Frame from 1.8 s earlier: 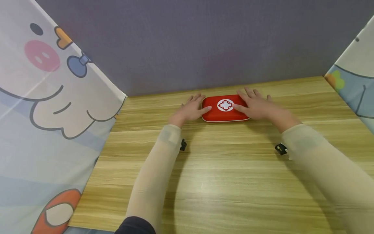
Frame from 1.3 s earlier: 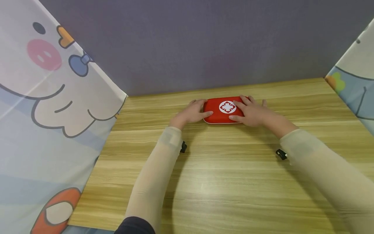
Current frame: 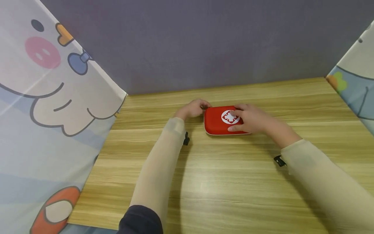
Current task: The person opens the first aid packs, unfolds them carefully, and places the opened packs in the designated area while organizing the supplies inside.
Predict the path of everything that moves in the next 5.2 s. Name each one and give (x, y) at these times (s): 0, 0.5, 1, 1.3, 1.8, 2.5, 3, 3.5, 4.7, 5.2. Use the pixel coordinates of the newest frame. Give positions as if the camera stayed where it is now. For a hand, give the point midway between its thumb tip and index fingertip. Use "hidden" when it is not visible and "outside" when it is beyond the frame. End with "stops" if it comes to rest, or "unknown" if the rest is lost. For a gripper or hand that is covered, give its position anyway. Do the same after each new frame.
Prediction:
left hand: (208, 109) (206, 114) (205, 118) (201, 121) (200, 127) (199, 135) (199, 139) (200, 139) (202, 142) (200, 143)

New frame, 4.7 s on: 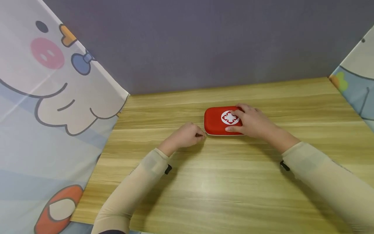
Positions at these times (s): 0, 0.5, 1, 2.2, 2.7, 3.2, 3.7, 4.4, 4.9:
left hand: (204, 141) (202, 142) (202, 140) (203, 141) (204, 141) (209, 142) (213, 144) (213, 143) (217, 143)

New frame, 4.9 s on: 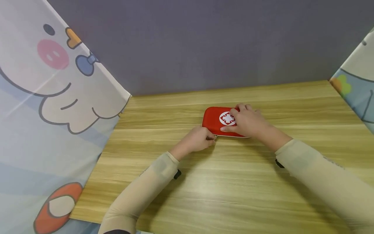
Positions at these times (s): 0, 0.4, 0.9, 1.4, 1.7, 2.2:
left hand: (214, 145) (212, 143) (219, 143) (222, 144) (220, 145) (212, 146)
right hand: (228, 122) (227, 119) (226, 117) (224, 114) (227, 117) (232, 123)

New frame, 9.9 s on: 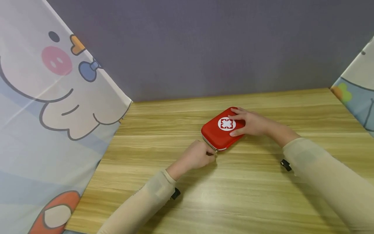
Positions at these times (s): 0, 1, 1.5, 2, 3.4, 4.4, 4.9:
left hand: (215, 162) (220, 164) (224, 163) (223, 162) (215, 140) stops

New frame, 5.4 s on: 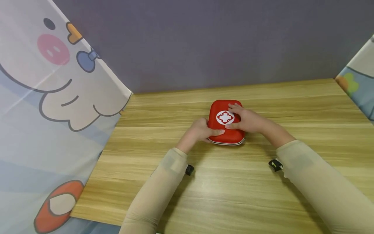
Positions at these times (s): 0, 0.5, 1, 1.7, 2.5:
left hand: (219, 132) (221, 131) (217, 121) (225, 107) (210, 125)
right hand: (228, 118) (229, 117) (230, 115) (231, 100) (252, 99)

